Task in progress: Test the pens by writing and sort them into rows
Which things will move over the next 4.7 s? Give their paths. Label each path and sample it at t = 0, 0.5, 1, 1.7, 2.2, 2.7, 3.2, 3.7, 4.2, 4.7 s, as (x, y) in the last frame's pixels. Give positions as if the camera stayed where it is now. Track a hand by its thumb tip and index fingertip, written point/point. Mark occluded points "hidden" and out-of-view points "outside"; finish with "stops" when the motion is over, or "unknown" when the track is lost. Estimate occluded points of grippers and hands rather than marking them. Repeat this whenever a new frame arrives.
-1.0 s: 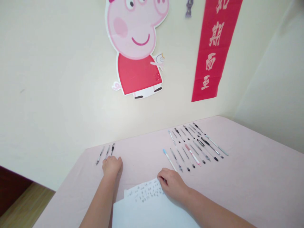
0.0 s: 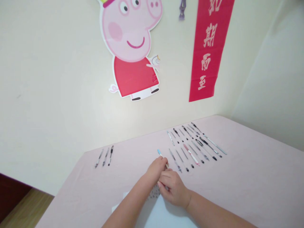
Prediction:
white pen with blue cap: (163, 160) (138, 158) (118, 154) (115, 152) stops
gray translucent pen: (175, 160) (175, 160) (175, 160) (175, 160) (175, 161) (168, 159) (138, 159) (121, 155) (120, 152) (119, 153)
left hand: (168, 168)/(167, 166) (141, 164)/(141, 163) (118, 160)/(121, 160) (117, 156)/(118, 157) (177, 171)/(181, 165) (173, 173)/(174, 168) (141, 166)/(144, 163) (121, 163)/(127, 158) (121, 160)/(125, 156) (135, 157)/(140, 151)
right hand: (160, 183)/(163, 191) (159, 183)/(163, 191) (159, 181)/(163, 190) (159, 181)/(163, 189) (160, 194)/(162, 200) (159, 194)/(161, 200) stops

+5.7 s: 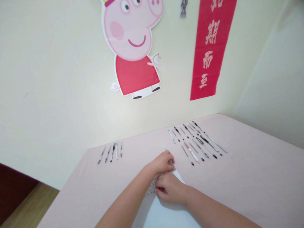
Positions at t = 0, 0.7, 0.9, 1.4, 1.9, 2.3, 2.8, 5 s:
clear pen with black cap: (170, 159) (127, 151) (126, 149) stops
clear pen with black cap: (188, 155) (188, 155) (188, 155) (188, 155) (188, 157) (181, 161) (146, 165) (95, 181)
pink and white pen: (192, 153) (192, 153) (192, 153) (192, 153) (192, 153) (192, 153) (192, 153) (184, 153)
left hand: (174, 170)/(174, 164) (129, 156)/(133, 154) (128, 156)/(132, 153) (138, 153)/(140, 151) (188, 166)/(193, 160) (185, 173)/(186, 166) (149, 170)/(149, 170) (187, 166)/(188, 165)

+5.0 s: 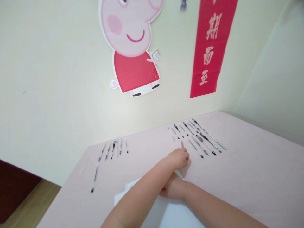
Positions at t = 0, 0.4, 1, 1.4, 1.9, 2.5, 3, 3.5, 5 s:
pink and white pen: (183, 150) (161, 156) (114, 176) (101, 179) (99, 178) stops
white patterned pen: (171, 134) (171, 134) (171, 134) (171, 134) (171, 134) (171, 134) (162, 137) (138, 161) (106, 178)
white paper sheets with writing: (159, 208) (159, 208) (159, 208) (159, 208) (159, 208) (159, 208) (159, 208) (159, 208) (162, 201)
left hand: (186, 163)/(187, 162) (158, 163)/(162, 165) (108, 188)/(112, 188) (99, 188)/(101, 187) (102, 180)/(103, 178) (176, 148)/(176, 143) (163, 144)/(163, 145) (130, 171)/(132, 172) (137, 185)/(138, 176)
right hand: (159, 188)/(156, 186) (158, 187)/(157, 188) (158, 186)/(158, 188) (158, 186)/(158, 188) (158, 186)/(158, 188) (160, 187)/(158, 189) (158, 186)/(158, 188) (157, 186)/(157, 187) (162, 167)/(159, 169)

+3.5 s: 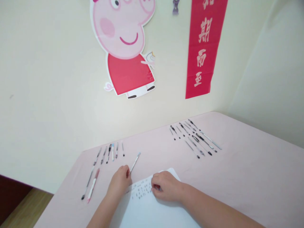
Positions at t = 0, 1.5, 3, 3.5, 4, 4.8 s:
white patterned pen: (134, 165) (101, 183) stops
clear pen with black cap: (172, 134) (172, 134) (131, 146) stops
black-grip gel pen: (175, 132) (175, 132) (175, 132) (175, 132) (174, 130) (144, 142)
white paper sheets with writing: (151, 207) (157, 207) (161, 192) stops
left hand: (127, 175)/(129, 176) (134, 190)/(135, 180) (161, 166)/(160, 162) (163, 173)/(167, 168) (162, 173)/(166, 167) (160, 175)/(167, 172)
right hand: (154, 190)/(154, 191) (159, 170)/(156, 172) (132, 157)/(132, 154) (142, 142)/(144, 141) (179, 134)/(178, 132) (142, 151)/(143, 148)

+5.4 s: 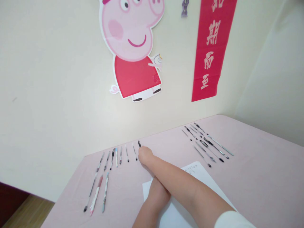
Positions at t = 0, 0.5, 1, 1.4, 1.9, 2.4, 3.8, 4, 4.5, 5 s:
clear pen with black cap: (202, 156) (194, 154) (186, 151) (135, 175) (114, 188) (118, 188) stops
gray translucent pen: (206, 153) (206, 153) (206, 153) (206, 153) (206, 153) (206, 153) (170, 152) (148, 169) (122, 174) (124, 183)
right hand: (141, 155)/(141, 153) (180, 144)/(179, 143) (191, 152)/(188, 149) (134, 172)/(130, 165) (113, 190)/(111, 183) (118, 177)/(118, 173) (172, 154)/(165, 142) (148, 166)/(142, 162) (122, 191)/(120, 180) (117, 195)/(114, 191)

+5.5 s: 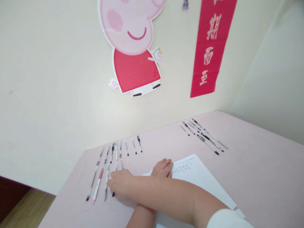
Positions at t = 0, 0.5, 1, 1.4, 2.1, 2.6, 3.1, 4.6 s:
gray translucent pen: (122, 165) (122, 165) (122, 165) (122, 165) (122, 165) (122, 165) hidden (122, 175)
clear pen with black cap: (185, 130) (185, 130) (185, 130) (174, 138) (133, 169) (129, 169) stops
right hand: (114, 187)/(113, 187) (156, 142)/(153, 139) (191, 134)/(189, 133) (175, 141)/(177, 141) (147, 172)/(150, 168) (128, 184)/(126, 182) unknown

